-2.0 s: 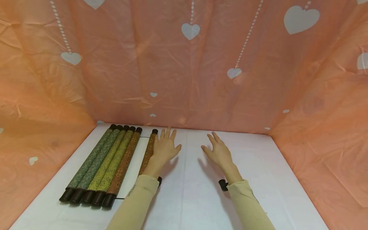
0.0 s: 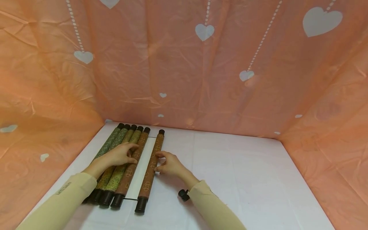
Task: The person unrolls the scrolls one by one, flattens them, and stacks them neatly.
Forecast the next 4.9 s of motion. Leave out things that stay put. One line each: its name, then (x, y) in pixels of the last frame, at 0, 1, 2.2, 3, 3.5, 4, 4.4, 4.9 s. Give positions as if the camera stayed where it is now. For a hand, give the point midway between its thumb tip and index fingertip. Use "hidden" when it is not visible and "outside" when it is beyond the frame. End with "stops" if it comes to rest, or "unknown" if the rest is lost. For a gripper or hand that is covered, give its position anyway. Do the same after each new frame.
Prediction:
brown patterned scroll: (141, 165) (146, 166) (188, 173) (207, 182) stops
left hand: (136, 155) (144, 158) (183, 161) (202, 173) (202, 174) (200, 176) (199, 175) (194, 172)
right hand: (152, 162) (150, 160) (189, 160) (208, 170) (207, 171) (211, 170) (211, 170) (214, 168)

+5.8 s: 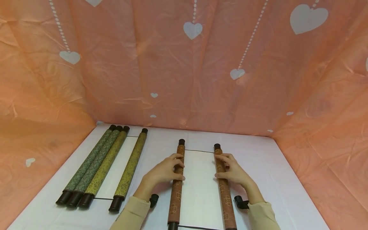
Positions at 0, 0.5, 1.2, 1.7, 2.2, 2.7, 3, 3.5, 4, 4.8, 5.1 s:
left hand: (182, 174) (179, 170) (177, 171) (169, 172) (164, 172) (160, 174) (158, 174) (154, 173) (149, 172) (145, 173) (145, 174)
right hand: (213, 165) (217, 165) (221, 168) (227, 169) (231, 171) (233, 174) (236, 174) (240, 175) (243, 176) (249, 178) (251, 180)

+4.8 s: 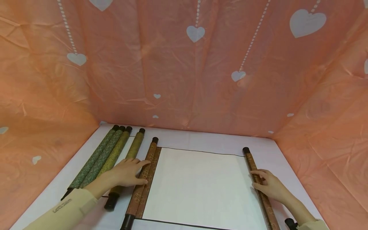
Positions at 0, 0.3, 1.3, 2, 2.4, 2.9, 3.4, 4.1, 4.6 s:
brown patterned scroll: (201, 182) (201, 182) (204, 182) (205, 183) (208, 175) (206, 166) (203, 163) stops
left hand: (147, 172) (147, 173) (148, 174) (146, 170) (151, 159) (153, 152) (152, 153) (153, 156) (150, 157)
right hand: (249, 178) (252, 180) (257, 180) (261, 180) (263, 169) (258, 162) (253, 160) (255, 164) (247, 161)

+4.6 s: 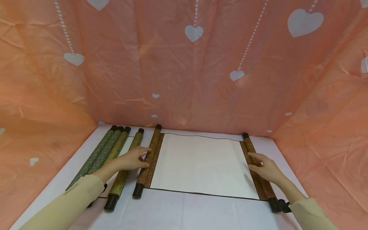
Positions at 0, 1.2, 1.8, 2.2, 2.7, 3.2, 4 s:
yellow-green patterned scroll: (120, 162) (120, 162) (118, 164) (120, 164) (122, 162) (133, 157) (186, 154)
left hand: (149, 157) (111, 156) (112, 159) (115, 161) (116, 160) (128, 156) (179, 153)
right hand: (245, 160) (147, 154) (125, 162) (121, 164) (122, 161) (135, 157) (189, 157)

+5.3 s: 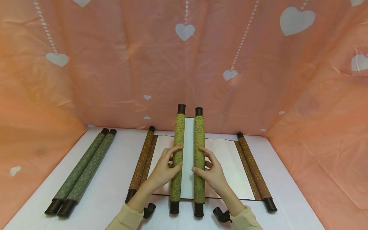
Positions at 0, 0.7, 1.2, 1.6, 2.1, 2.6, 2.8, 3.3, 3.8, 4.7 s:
left hand: (180, 155) (174, 152) (173, 151) (173, 152) (167, 150) (169, 150) (166, 150) (161, 149) (162, 149) (154, 147)
right hand: (193, 158) (200, 156) (200, 155) (204, 153) (208, 153) (208, 152) (210, 151) (215, 152) (214, 151) (224, 151)

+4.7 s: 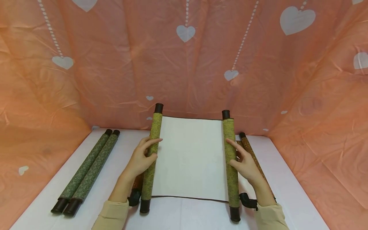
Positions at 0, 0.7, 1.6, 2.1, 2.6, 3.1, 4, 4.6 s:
yellow-green patterned scroll: (191, 158) (192, 159) (193, 161) (194, 162) (195, 163) (195, 163) (192, 166) (192, 167)
left hand: (156, 147) (155, 147) (155, 147) (152, 147) (147, 147) (149, 149) (138, 148) (135, 148)
right hand: (226, 150) (227, 150) (231, 152) (235, 150) (241, 151) (241, 151) (248, 150) (246, 150)

